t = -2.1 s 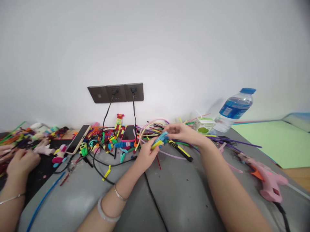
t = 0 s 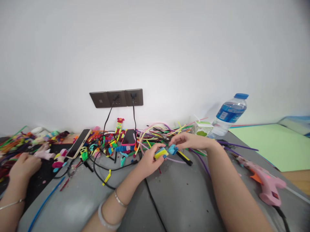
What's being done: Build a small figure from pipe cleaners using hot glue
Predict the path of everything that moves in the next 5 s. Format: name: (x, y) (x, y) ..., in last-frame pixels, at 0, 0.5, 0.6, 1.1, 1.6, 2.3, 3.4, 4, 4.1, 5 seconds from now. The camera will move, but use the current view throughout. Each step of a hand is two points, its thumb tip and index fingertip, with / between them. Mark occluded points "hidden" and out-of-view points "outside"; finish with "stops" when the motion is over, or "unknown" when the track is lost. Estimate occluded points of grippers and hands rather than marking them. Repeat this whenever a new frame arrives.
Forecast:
blue and yellow pipe cleaner figure body: (161, 153) (166, 164) (167, 166) (169, 169) stops
yellow pipe cleaner: hidden hidden hidden hidden hidden (180, 127) (181, 127) (181, 128) (183, 127) (190, 114)
left hand: (164, 157)/(166, 147) (167, 170)/(172, 161) (168, 172)/(173, 164) (172, 175)/(177, 165) stops
right hand: (174, 150)/(169, 148) (172, 150)/(167, 150) (172, 150)/(166, 150) (169, 143)/(164, 143) (172, 130)/(167, 127) (182, 129)/(176, 128) (183, 127)/(179, 119) (185, 122)/(182, 121) (187, 119)/(184, 119) (214, 106)/(215, 108)

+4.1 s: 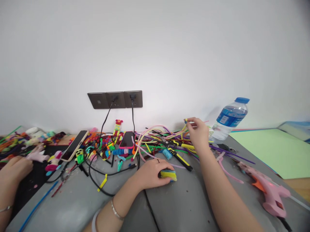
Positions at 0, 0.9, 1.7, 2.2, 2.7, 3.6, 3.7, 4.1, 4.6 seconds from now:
blue and yellow pipe cleaner figure body: (168, 175) (168, 175) (160, 158) stops
yellow pipe cleaner: (183, 131) (190, 117) (170, 140) (151, 130) (160, 123) (188, 164) (190, 164) (198, 161) (193, 166)
left hand: (170, 181)/(175, 172) (170, 181)/(175, 171) (161, 160)/(161, 149) (160, 155)/(161, 147) (154, 146)/(154, 145) (158, 149)/(158, 147) (158, 149)/(158, 148) (161, 153)/(164, 155) (158, 149)/(157, 150)
right hand: (187, 123)/(184, 122) (216, 110)/(217, 112) (183, 116)/(180, 116) (174, 119)/(170, 122) (188, 115)/(183, 118) (158, 145)/(154, 146) (158, 143)/(156, 146) (164, 143)/(163, 144) (163, 144)/(167, 147)

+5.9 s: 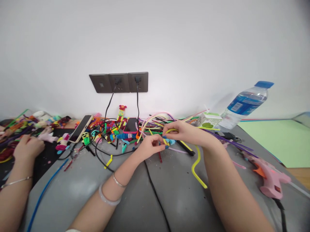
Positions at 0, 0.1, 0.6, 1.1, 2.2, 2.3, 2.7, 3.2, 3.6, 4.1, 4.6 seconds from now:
yellow pipe cleaner: (198, 151) (196, 150) (191, 149) (196, 152) (157, 154) (159, 153) (199, 155) (173, 153) (179, 150) (191, 152) (156, 151)
left hand: (167, 147)/(164, 146) (167, 146)/(164, 146) (160, 134)/(154, 137) (158, 132)/(158, 134) (156, 131)/(151, 136) (155, 130)/(151, 134) (164, 138)/(161, 140) (159, 133)/(154, 136) (157, 130)/(153, 134) (162, 137)/(158, 140) (155, 129)/(152, 133)
right hand: (165, 136)/(165, 139) (164, 136)/(164, 139) (163, 131)/(164, 133) (162, 132)/(165, 135) (154, 135)/(158, 137) (154, 131)/(157, 135) (164, 135)/(167, 139) (159, 135)/(163, 137) (157, 129)/(161, 132) (161, 133)/(163, 136) (153, 132)/(157, 134)

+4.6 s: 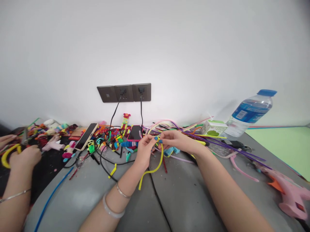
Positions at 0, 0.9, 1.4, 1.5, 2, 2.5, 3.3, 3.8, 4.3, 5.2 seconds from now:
yellow pipe cleaner: (161, 160) (176, 163) (185, 154) (192, 157) (189, 162) (170, 160) (163, 158) (180, 160) (171, 159) (161, 158)
left hand: (159, 137)/(156, 141) (162, 140)/(156, 146) (161, 139)/(160, 145) (166, 144)/(164, 148) (167, 144)/(161, 148) (160, 138)/(156, 143) (160, 139)/(157, 143) (163, 140)/(162, 142) (159, 139)/(156, 143) (159, 139)/(157, 143)
right hand: (158, 141)/(161, 143) (162, 142)/(166, 145) (163, 139)/(168, 142) (165, 142)/(170, 145) (166, 144)/(169, 145) (158, 139)/(162, 142) (159, 141)/(163, 143) (162, 142)/(166, 145) (162, 143)/(165, 146) (158, 141)/(161, 142)

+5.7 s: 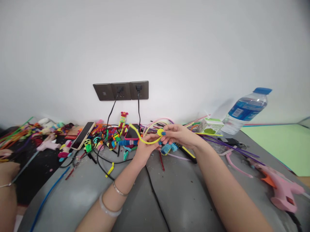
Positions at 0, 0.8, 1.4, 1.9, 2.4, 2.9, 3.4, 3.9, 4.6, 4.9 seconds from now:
blue and yellow pipe cleaner figure body: (166, 150) (166, 150) (166, 150) (166, 150) (166, 150) (166, 150) (166, 150) (166, 150) (161, 139) (161, 140)
yellow pipe cleaner: (152, 141) (150, 131) (154, 134) (163, 135) (159, 135) (157, 139) (159, 139) (164, 137) (172, 136) (168, 139)
left hand: (163, 143)/(160, 137) (156, 136)/(154, 136) (161, 140)/(158, 139) (164, 144)/(159, 141) (154, 136)/(151, 134) (155, 136)/(152, 136) (159, 138)/(156, 135) (159, 140)/(160, 139) (162, 145)/(162, 136) (163, 145)/(160, 137)
right hand: (161, 133)/(163, 133) (158, 135)/(161, 137) (162, 143)/(165, 144) (162, 133)/(161, 135) (163, 133)/(160, 135) (158, 138)/(158, 137) (159, 138)/(161, 140) (165, 137)/(167, 139) (174, 136)/(173, 136) (170, 138)/(169, 139)

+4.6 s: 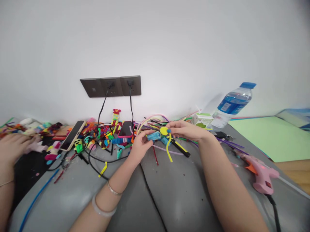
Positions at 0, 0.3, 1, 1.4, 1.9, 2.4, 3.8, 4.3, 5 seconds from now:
blue and yellow pipe cleaner figure body: (154, 136) (154, 136) (154, 139) (153, 142) (147, 141) (148, 141) (150, 139) (149, 137) (158, 140)
yellow pipe cleaner: (165, 132) (161, 135) (159, 137) (155, 139) (149, 139) (150, 139) (153, 139) (164, 131) (167, 134)
left hand: (155, 141)/(155, 132) (157, 141)/(154, 133) (153, 143)/(158, 135) (156, 145)/(156, 138) (149, 136)/(152, 142) (151, 139)/(154, 141) (150, 138)/(153, 138) (153, 142)/(150, 134) (153, 142)/(158, 136)
right hand: (167, 132)/(166, 132) (163, 134)/(162, 136) (160, 138)/(162, 138) (156, 140)/(161, 141) (151, 141)/(155, 143) (152, 140)/(157, 144) (155, 140)/(160, 141) (165, 130)/(171, 135) (252, 100)/(260, 95)

